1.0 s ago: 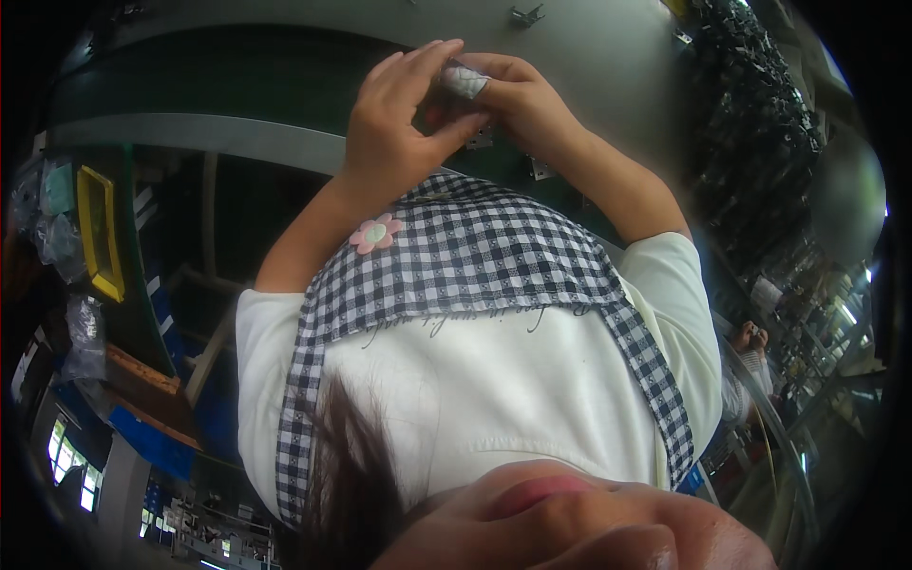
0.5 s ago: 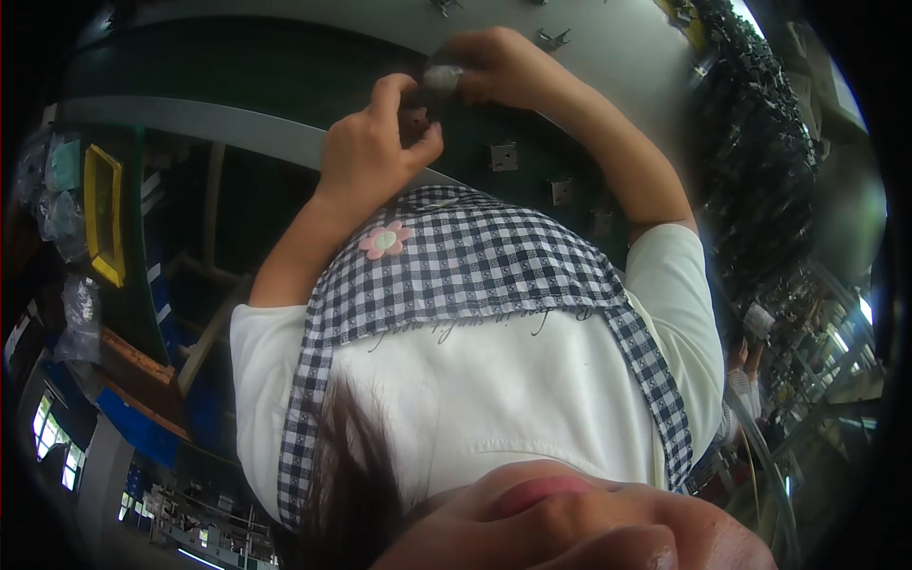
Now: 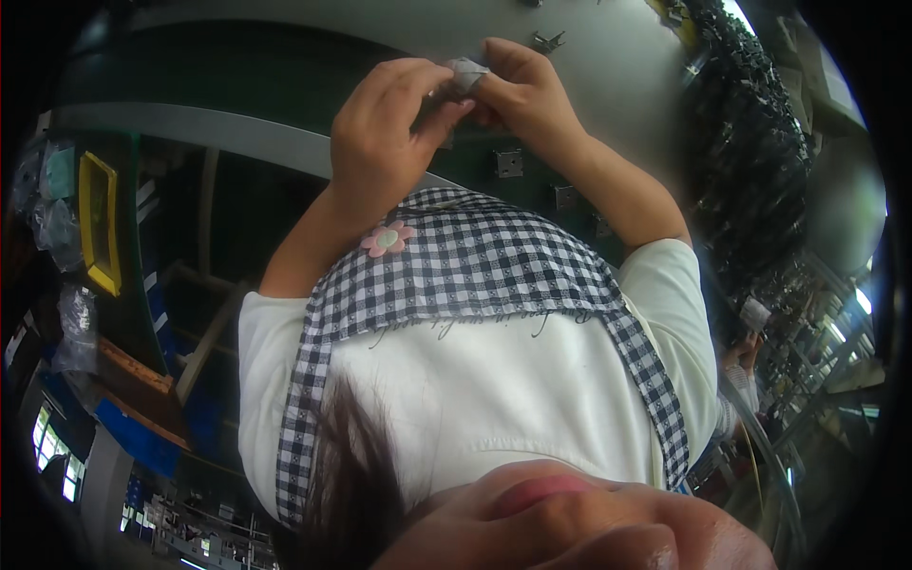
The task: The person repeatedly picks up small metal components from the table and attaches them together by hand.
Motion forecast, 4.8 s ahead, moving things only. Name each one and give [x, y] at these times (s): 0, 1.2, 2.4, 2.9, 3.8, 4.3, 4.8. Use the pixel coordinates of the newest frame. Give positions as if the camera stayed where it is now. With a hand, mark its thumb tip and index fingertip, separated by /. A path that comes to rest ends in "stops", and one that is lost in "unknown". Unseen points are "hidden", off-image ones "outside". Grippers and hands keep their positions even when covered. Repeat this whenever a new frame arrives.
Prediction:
small metal bracket assembly: [453, 88] [473, 80] [479, 96] [486, 100] [486, 143] stops
small metal clip: hidden [414, 62] [459, 88] hidden hidden hidden hidden
left hand: [454, 97]/[440, 65] [421, 61]/[419, 19] [444, 109]/[459, 79] [494, 126]/[492, 66] [457, 76]/[446, 57] [452, 98]/[441, 70] [452, 11]/outside
right hand: [453, 76]/[451, 61] [482, 85]/[479, 60] [477, 87]/[472, 63] [481, 89]/[450, 89] [487, 111]/[481, 88] [459, 83]/[440, 72] outside

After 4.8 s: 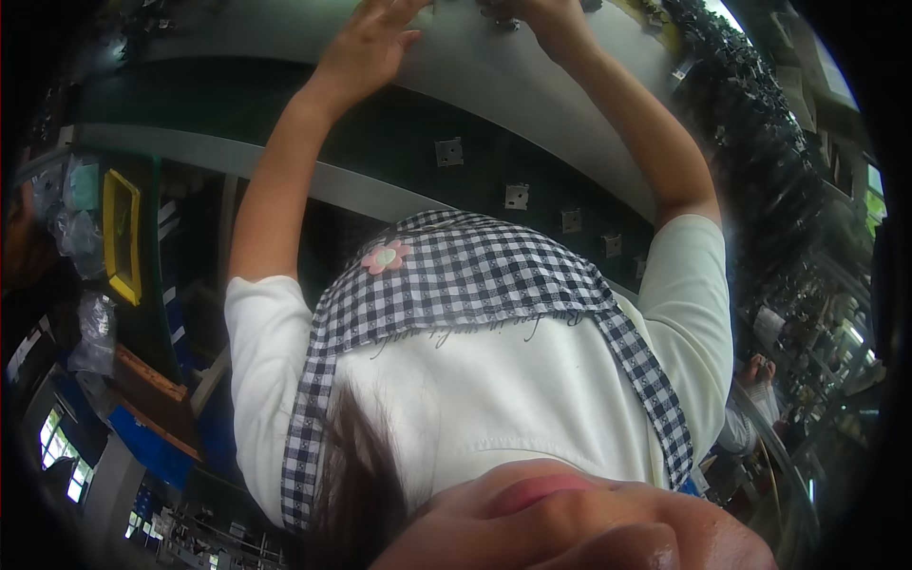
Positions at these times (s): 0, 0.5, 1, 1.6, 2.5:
small metal clip: hidden [416, 56] [464, 128] [441, 121] [451, 127]
square metal bracket: [502, 14] [538, 55] [473, 128] [458, 128] [462, 127]
left hand: [433, 42]/[440, 7] [413, 71]/[415, 46] [458, 160]/[455, 113] [436, 141]/[436, 109] [444, 150]/[443, 124]
right hand: outside [540, 52]/[532, 36] [485, 124]/[467, 113] [476, 135]/[477, 103] [466, 142]/[467, 111]

